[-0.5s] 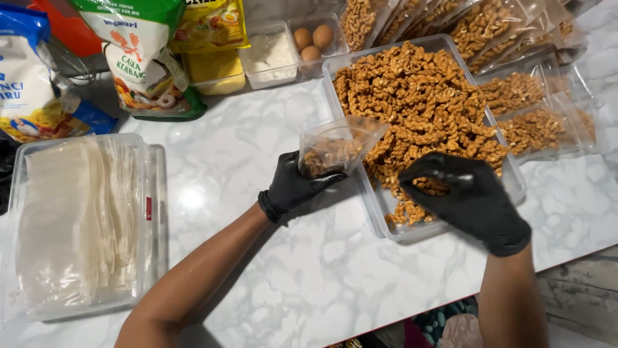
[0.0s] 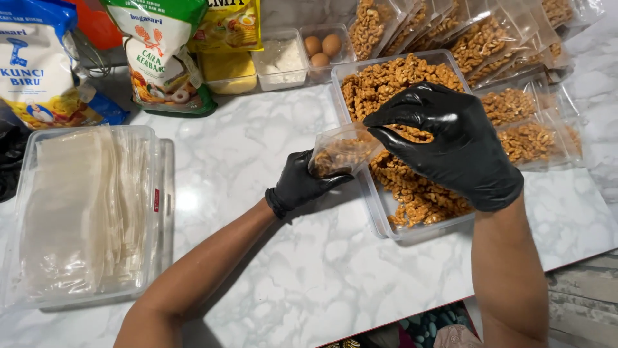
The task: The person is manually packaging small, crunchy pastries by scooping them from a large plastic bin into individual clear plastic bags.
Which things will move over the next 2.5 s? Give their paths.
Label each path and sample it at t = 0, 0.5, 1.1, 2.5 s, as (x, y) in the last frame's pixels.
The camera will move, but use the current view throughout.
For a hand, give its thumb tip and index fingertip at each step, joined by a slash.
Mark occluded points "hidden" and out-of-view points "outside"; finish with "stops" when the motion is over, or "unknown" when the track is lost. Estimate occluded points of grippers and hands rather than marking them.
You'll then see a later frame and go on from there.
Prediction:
clear plastic bag of pastries: (342, 153) (340, 156) (349, 157) (396, 133)
left hand: (347, 177)/(334, 160) (348, 173)/(339, 149) (357, 135)/(356, 125) (424, 109)/(418, 94)
right hand: (371, 132)/(370, 122) (361, 157)/(354, 140) (369, 129)/(369, 114) (435, 109)/(450, 108)

